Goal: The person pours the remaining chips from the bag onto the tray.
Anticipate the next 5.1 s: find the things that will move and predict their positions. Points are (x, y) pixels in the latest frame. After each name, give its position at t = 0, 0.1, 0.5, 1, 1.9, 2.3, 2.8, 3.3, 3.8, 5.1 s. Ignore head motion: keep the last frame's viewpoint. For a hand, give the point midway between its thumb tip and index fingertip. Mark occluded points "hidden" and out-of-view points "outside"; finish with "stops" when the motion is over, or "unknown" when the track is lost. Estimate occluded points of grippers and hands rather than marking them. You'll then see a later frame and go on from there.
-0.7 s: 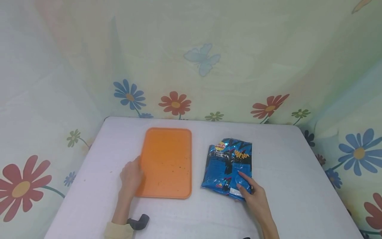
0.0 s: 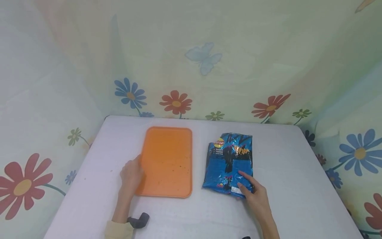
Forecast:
blue chip bag: (229, 165) (230, 162) (231, 156) (224, 149) (199, 149) (191, 157) (185, 161) (185, 159) (185, 155) (185, 153)
right hand: (247, 177) (247, 176) (249, 170) (243, 165) (222, 162) (215, 165) (210, 167) (207, 166) (207, 163) (208, 162)

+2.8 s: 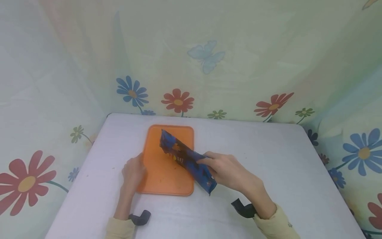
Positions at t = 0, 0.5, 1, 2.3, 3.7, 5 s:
blue chip bag: (187, 159) (188, 157) (187, 154) stops

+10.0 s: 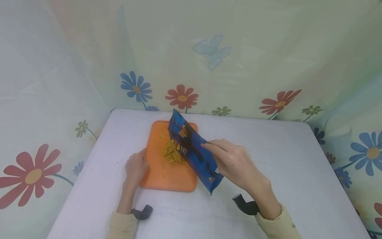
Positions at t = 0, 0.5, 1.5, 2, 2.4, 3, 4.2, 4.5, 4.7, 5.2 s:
blue chip bag: (194, 151) (197, 153) (215, 151) (241, 154) (255, 156) (268, 156) (246, 150) (238, 153) (235, 154) (231, 158)
right hand: (214, 152) (216, 153) (237, 158) (262, 162) (276, 162) (285, 159) (250, 174) (240, 175) (234, 176) (225, 179)

